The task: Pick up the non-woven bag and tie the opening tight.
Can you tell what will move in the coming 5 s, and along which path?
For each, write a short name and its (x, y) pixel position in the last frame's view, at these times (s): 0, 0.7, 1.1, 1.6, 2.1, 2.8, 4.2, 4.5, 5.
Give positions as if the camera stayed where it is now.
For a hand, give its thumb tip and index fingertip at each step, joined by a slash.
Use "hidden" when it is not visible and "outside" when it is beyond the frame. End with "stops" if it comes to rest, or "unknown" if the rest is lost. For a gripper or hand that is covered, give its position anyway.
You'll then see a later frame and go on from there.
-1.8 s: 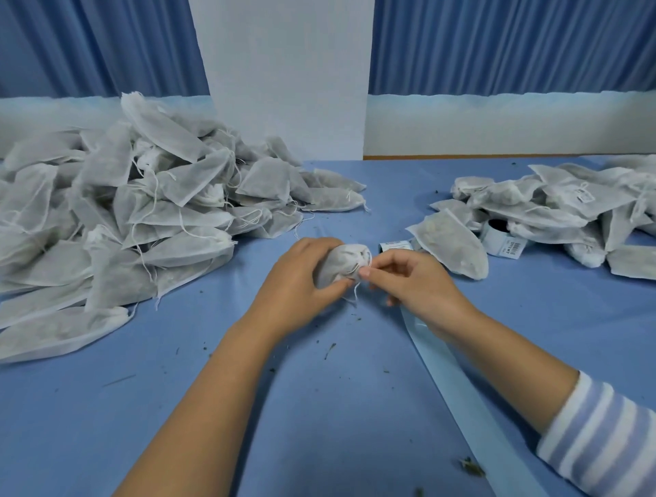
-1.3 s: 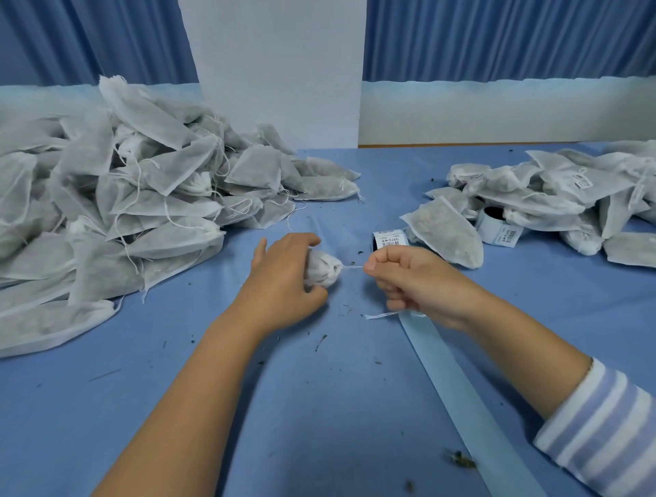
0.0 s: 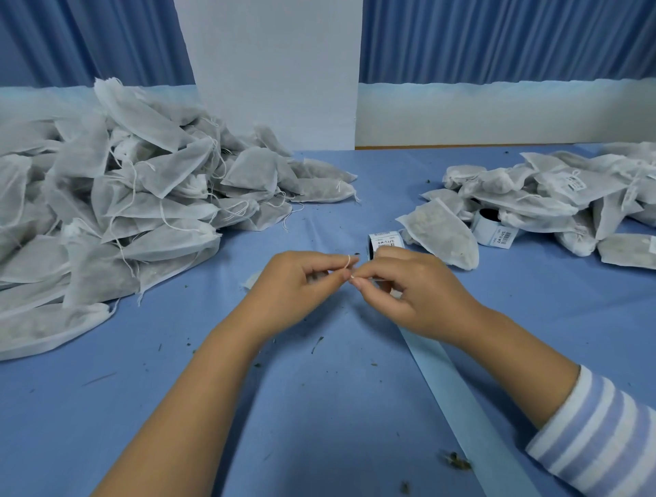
white non-woven drawstring bag: (302, 284) (316, 299) (320, 302) (323, 303) (324, 309) (318, 302) (320, 311) (315, 307) (276, 290)
left hand: (344, 272)/(356, 264) (342, 258)/(356, 277) (346, 263)/(356, 284) (352, 268)/(356, 273) (347, 280)/(351, 290) (341, 267)/(344, 276) (348, 280)/(356, 284) (345, 270)/(350, 275) (352, 262)/(349, 275)
right hand: (359, 278)/(350, 279) (372, 271)/(358, 269) (349, 281)/(346, 281) (370, 272)/(370, 279) (354, 286)/(340, 268) (355, 276)/(347, 278) (360, 261)/(356, 261) (361, 259)/(357, 259) (373, 245)/(367, 251)

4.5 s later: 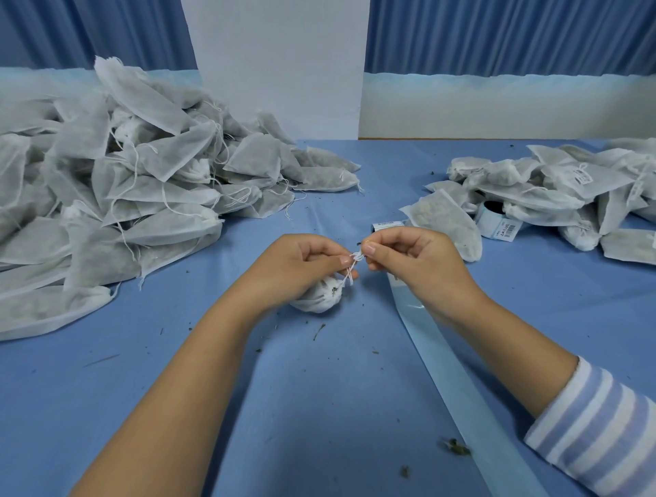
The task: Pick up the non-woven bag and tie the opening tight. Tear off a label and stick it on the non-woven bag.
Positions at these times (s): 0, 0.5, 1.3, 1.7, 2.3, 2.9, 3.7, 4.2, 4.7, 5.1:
white non-woven drawstring bag: (318, 294) (279, 276) (331, 264) (319, 236) (334, 257) (340, 262) (344, 271) (345, 272) (365, 280) (355, 276)
left hand: (348, 258)/(353, 263) (356, 250)/(353, 263) (341, 285)/(336, 244) (306, 209)/(325, 213) (317, 222)/(335, 248) (344, 244)/(343, 254) (352, 257)/(344, 262) (354, 257)/(345, 262) (369, 256)/(376, 265) (357, 250)/(371, 258)
right hand: (365, 247)/(361, 246) (377, 233)/(371, 240) (420, 208)/(414, 213) (387, 222)/(386, 223) (349, 269)/(343, 267) (397, 267)/(384, 260) (396, 290)/(392, 278) (398, 290)/(407, 277) (393, 290)/(400, 273) (396, 284)/(398, 277)

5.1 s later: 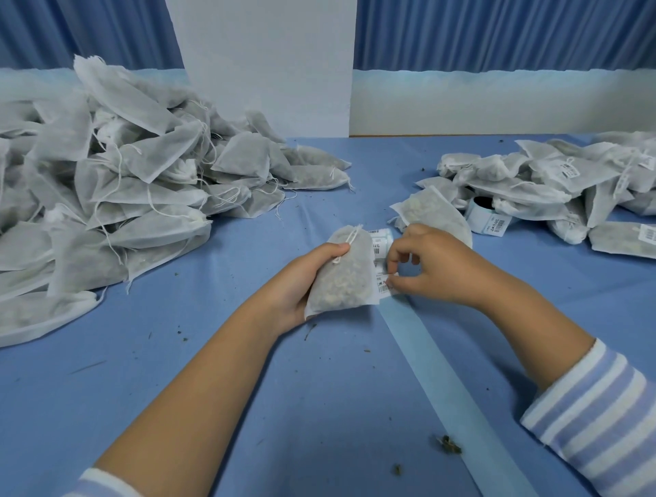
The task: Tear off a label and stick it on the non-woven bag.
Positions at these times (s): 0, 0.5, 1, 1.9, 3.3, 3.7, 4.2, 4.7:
white non-woven drawstring bag: (346, 275) (347, 274) (338, 272) (342, 277) (348, 272) (350, 267) (343, 256) (414, 192)
white barcode label: (386, 285) (388, 249) (389, 212) (358, 236) (352, 252) (354, 248) (336, 234) (405, 174)
left hand: (347, 248)/(362, 256) (348, 248)/(363, 258) (348, 251)/(346, 257) (351, 266)/(346, 269) (342, 238)/(345, 255) (341, 236)/(347, 251) (320, 231)/(340, 243) (308, 220)/(329, 239)
right hand: (387, 282)/(389, 274) (403, 292)/(405, 292) (392, 227)/(397, 222) (371, 237)/(369, 243) (362, 240)/(372, 214) (358, 249)/(356, 232) (352, 242)/(372, 220) (431, 203)/(434, 198)

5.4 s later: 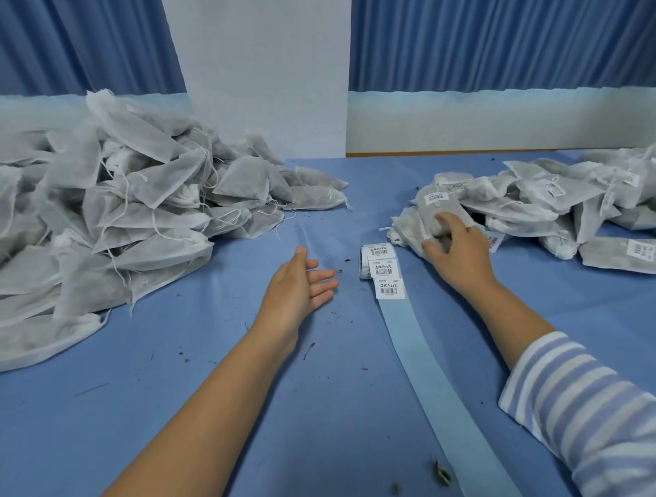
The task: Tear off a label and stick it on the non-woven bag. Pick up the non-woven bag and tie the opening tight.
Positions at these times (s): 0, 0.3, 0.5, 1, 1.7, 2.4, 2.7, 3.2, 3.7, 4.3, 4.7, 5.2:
white non-woven drawstring bag: (260, 221) (260, 221) (260, 221) (260, 221) (253, 222) (245, 248) (246, 248) (303, 256) (331, 286) (315, 282) (317, 287) (261, 281)
left hand: (298, 246)/(320, 262) (297, 244)/(318, 260) (296, 245)/(317, 259) (262, 245)/(273, 248) (257, 254)/(262, 257) (271, 272)/(278, 272) (286, 253)/(297, 267) (287, 241)/(271, 262) (352, 293)/(340, 258) (326, 282)/(331, 266) (327, 278)/(338, 250) (332, 282)/(337, 281)
right hand: (427, 244)/(434, 224) (423, 234)/(431, 223) (400, 241)/(401, 238) (303, 221)/(298, 225) (285, 234)/(285, 242) (296, 274)/(307, 286) (259, 239)/(276, 253) (304, 244)/(310, 250) (339, 267)/(335, 274) (348, 275)/(338, 265) (352, 273)/(352, 281) (357, 282)/(366, 289)

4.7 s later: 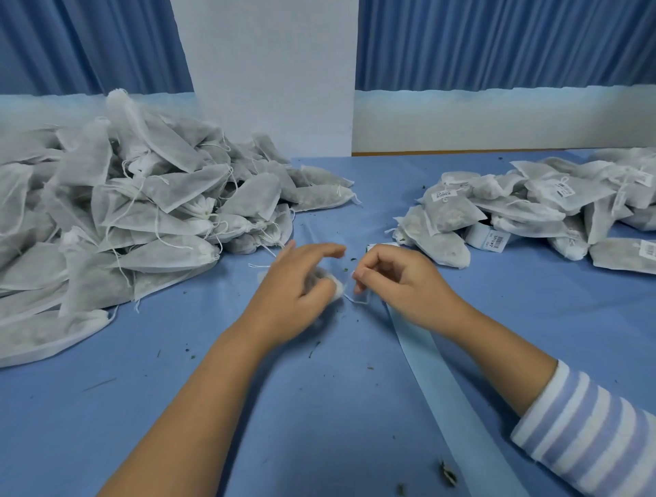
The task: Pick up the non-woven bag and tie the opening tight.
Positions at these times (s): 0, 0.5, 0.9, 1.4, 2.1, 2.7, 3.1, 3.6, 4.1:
white non-woven drawstring bag: (323, 285) (267, 279) (335, 305) (265, 284) (321, 296) (320, 299) (319, 302) (314, 307) (318, 299)
left hand: (333, 277)/(344, 248) (338, 280)/(343, 280) (362, 281)/(371, 283) (343, 280)/(353, 274) (340, 270)/(353, 269) (348, 270)/(349, 276) (348, 275)/(345, 284) (343, 283)/(342, 292) (340, 272)/(348, 284)
right hand: (358, 271)/(358, 279) (363, 281)/(372, 288) (365, 259)/(365, 266) (360, 267)/(354, 272) (364, 278)/(354, 277) (356, 274)/(357, 280) (358, 274)/(363, 269) (348, 285)/(347, 290) (351, 281)/(355, 276)

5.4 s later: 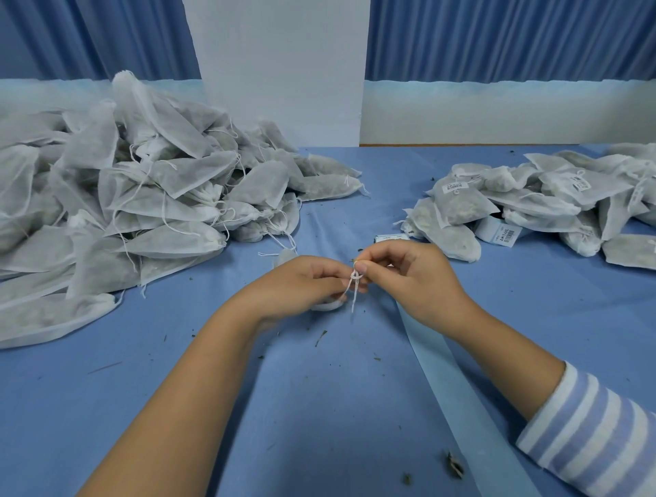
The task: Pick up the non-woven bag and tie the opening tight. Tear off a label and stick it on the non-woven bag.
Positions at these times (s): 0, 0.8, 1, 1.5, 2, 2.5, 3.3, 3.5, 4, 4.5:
white non-woven drawstring bag: (323, 301) (279, 274) (281, 276) (290, 277) (286, 279) (316, 263) (334, 270) (337, 269) (343, 269) (347, 279)
left hand: (347, 281)/(367, 286) (359, 273)/(353, 285) (358, 272)/(355, 284) (373, 279)/(363, 293) (379, 275)/(378, 278) (319, 274)/(317, 245) (321, 228)/(333, 240) (320, 227)/(336, 242) (352, 259)/(350, 259) (357, 269)/(355, 272)
right hand: (358, 264)/(356, 265) (382, 239)/(377, 247) (381, 240)/(379, 244) (384, 234)/(382, 242) (385, 235)/(382, 243) (412, 218)/(406, 222) (347, 273)/(343, 277) (345, 279)/(341, 282) (396, 258)/(389, 253) (398, 293)/(394, 276)

